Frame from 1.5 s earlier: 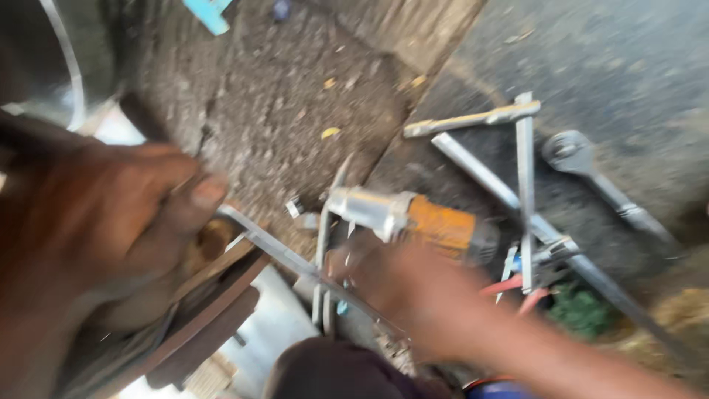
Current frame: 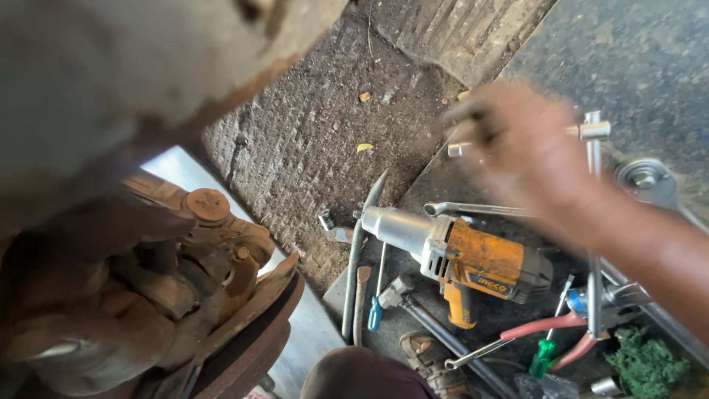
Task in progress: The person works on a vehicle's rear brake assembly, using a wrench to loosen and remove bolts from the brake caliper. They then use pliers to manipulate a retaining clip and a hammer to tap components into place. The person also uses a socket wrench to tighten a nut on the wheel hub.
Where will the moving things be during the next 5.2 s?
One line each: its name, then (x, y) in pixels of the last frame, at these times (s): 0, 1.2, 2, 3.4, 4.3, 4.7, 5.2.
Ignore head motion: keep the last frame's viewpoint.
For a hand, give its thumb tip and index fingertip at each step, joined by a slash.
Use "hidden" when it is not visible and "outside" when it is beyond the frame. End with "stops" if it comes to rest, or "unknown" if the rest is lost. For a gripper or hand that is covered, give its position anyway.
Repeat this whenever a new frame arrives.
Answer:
long silver offset ring wrench: (510, 212) (510, 212) (510, 212) (490, 201) (346, 260) (325, 276) (328, 303)
left hand: (94, 301)/(159, 213) (146, 270)/(189, 201) (165, 251)/(195, 199) (154, 190)/(169, 191) (198, 189)/(191, 197) (197, 185)/(194, 194) (191, 184)/(194, 196)
right hand: (470, 148)/(468, 130) (260, 223)/(253, 186) (251, 224)/(268, 222) (509, 220)/(510, 203) (405, 322)/(408, 297) (367, 335)/(363, 310) (396, 276)/(391, 276)

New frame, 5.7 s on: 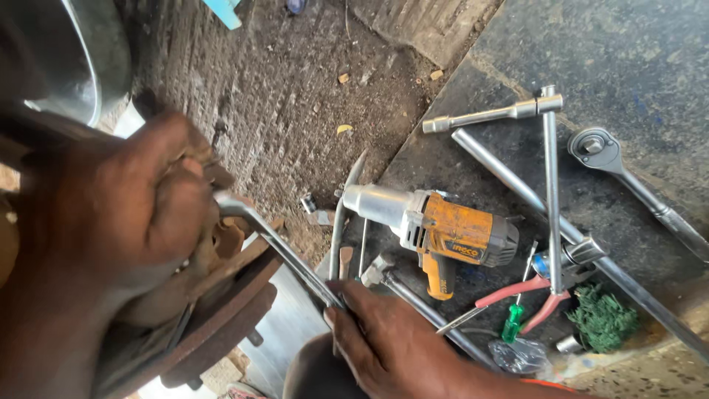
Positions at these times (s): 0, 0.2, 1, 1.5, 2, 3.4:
long silver offset ring wrench: (305, 272) (328, 252) (326, 253) (301, 275) (306, 268) (461, 180)
left hand: (187, 165)/(184, 180) (180, 168)/(188, 195) (187, 170)/(195, 181) (188, 169)/(197, 186) (179, 156)/(191, 160) (160, 137)/(138, 88)
right hand: (333, 316)/(338, 315) (351, 306)/(358, 316) (370, 298)/(360, 289) (334, 318)/(331, 322) (344, 322)/(345, 311) (251, 186)/(244, 182)

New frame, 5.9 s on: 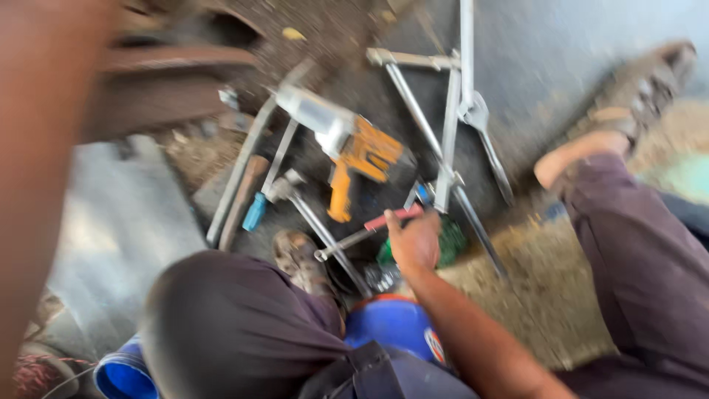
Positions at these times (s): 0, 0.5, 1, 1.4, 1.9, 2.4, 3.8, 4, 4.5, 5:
red-handled pliers: (401, 215) (425, 243) (427, 246) (365, 60) outside outside outside outside (427, 92) outside
thin metal cotter pin: hidden hidden hidden hidden hidden hidden outside (300, 16) (360, 132) (419, 246)
right hand: (387, 224)/(426, 221) (425, 223)/(425, 238) (427, 214)/(420, 228) (345, 94)/(366, 78) (346, 31)/outside (348, 38)/outside outside outside (414, 48)/(424, 51) (418, 267)/(459, 265)

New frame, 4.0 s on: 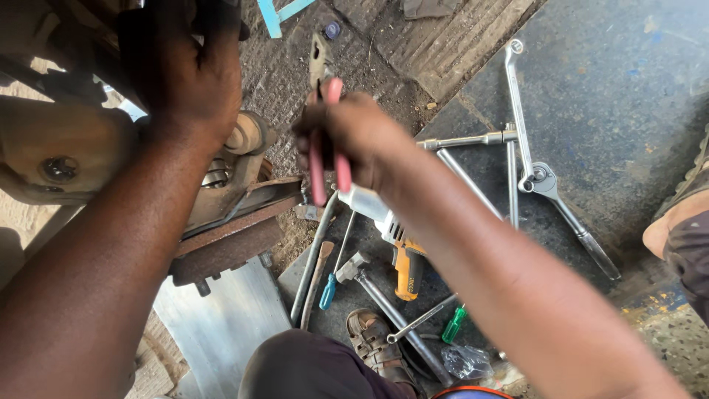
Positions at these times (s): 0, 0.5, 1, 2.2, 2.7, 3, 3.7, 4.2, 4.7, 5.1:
red-handled pliers: (325, 111) (421, 180) (503, 396) (460, 362) (439, 353) (374, 341) (217, 319) (206, 296) (222, 283) (212, 320)
thin metal cotter pin: (302, 161) (366, 251) (442, 357) (206, 216) (213, 215) (219, 210) (213, 207) (212, 203) (211, 198) hidden
left hand: (229, 2)/(223, 17) (254, 31)/(244, 38) (435, 335)/(453, 334) (207, 225)/(204, 216) (206, 221)/(205, 213) (217, 218)/(219, 213) (224, 222)/(230, 221) (221, 223)/(229, 220) (218, 214)/(225, 214) (224, 209)/(224, 202)
right hand: (300, 109)/(308, 112) (400, 170)/(413, 166) (440, 386)/(482, 383) (456, 388)/(452, 341) (437, 390)/(436, 326) (383, 391)/(380, 309) (292, 347)/(197, 322) (284, 336)/(201, 293) (289, 323)/(214, 273) (281, 351)/(196, 315)

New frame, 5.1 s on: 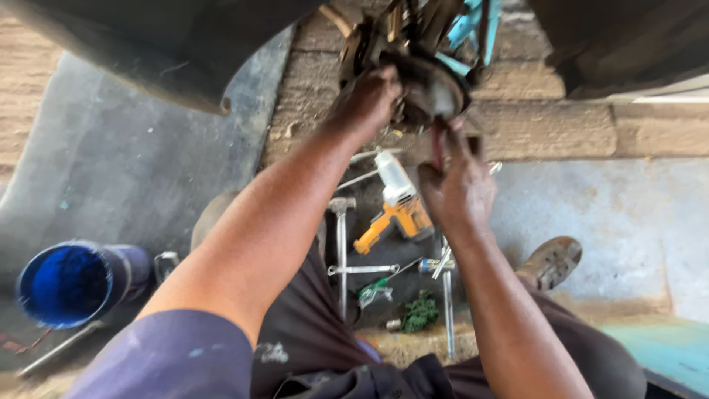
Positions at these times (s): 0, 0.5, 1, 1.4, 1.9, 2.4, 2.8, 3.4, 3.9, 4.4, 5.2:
red-handled pliers: (444, 124) (446, 117) (446, 118) (442, 132) (432, 127) (455, 146) (474, 209) (467, 203) (457, 205) (438, 147) (436, 128)
left hand: (397, 93)/(403, 91) (400, 89)/(402, 89) (404, 84)/(405, 70) (399, 92)/(405, 79) (399, 90)/(402, 77) (402, 93)/(401, 75) (397, 96)/(397, 91) (388, 99)/(394, 94) stops
right hand: (426, 171)/(441, 115) (425, 171)/(448, 122) (430, 175)/(452, 120) (433, 179)/(450, 127) (424, 170)/(447, 117) (446, 194)/(462, 143) (464, 245)/(483, 202) (462, 244)/(478, 200) (452, 244)/(466, 200) (436, 194)/(445, 148) (427, 182)/(443, 134)

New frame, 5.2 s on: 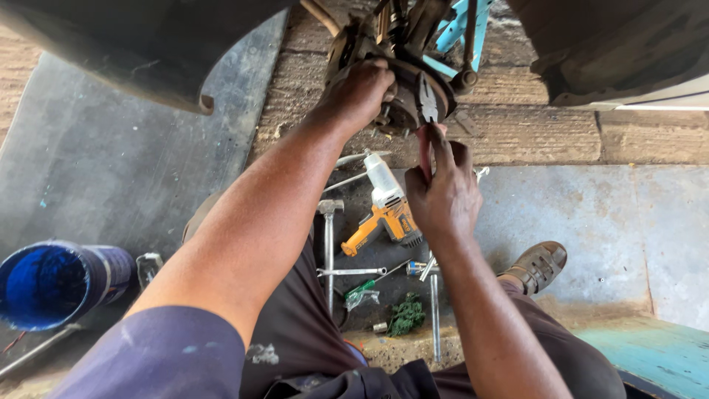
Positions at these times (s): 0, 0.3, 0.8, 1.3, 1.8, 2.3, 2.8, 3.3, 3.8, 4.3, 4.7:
red-handled pliers: (429, 124) (415, 135) (430, 128) (425, 125) (425, 121) (424, 126) (414, 127) (412, 122) (427, 117) (426, 117) (432, 113)
left hand: (380, 93)/(386, 94) (379, 92)/(388, 93) (381, 92)/(386, 90) (387, 96)/(388, 96) (380, 91)/(385, 91) (380, 90)/(389, 89) (382, 90)/(389, 89) (387, 86)/(390, 87) (388, 79)/(390, 83) (398, 67)/(399, 65) (401, 61)/(396, 69)
right hand: (419, 177)/(435, 131) (414, 174)/(432, 125) (419, 176)/(439, 128) (409, 177)/(430, 130) (412, 176)/(428, 126) (413, 176)/(425, 126) (409, 174)/(420, 125) (412, 166)/(423, 115) (410, 170)/(423, 118) (414, 165)/(432, 115) (411, 167)/(432, 116)

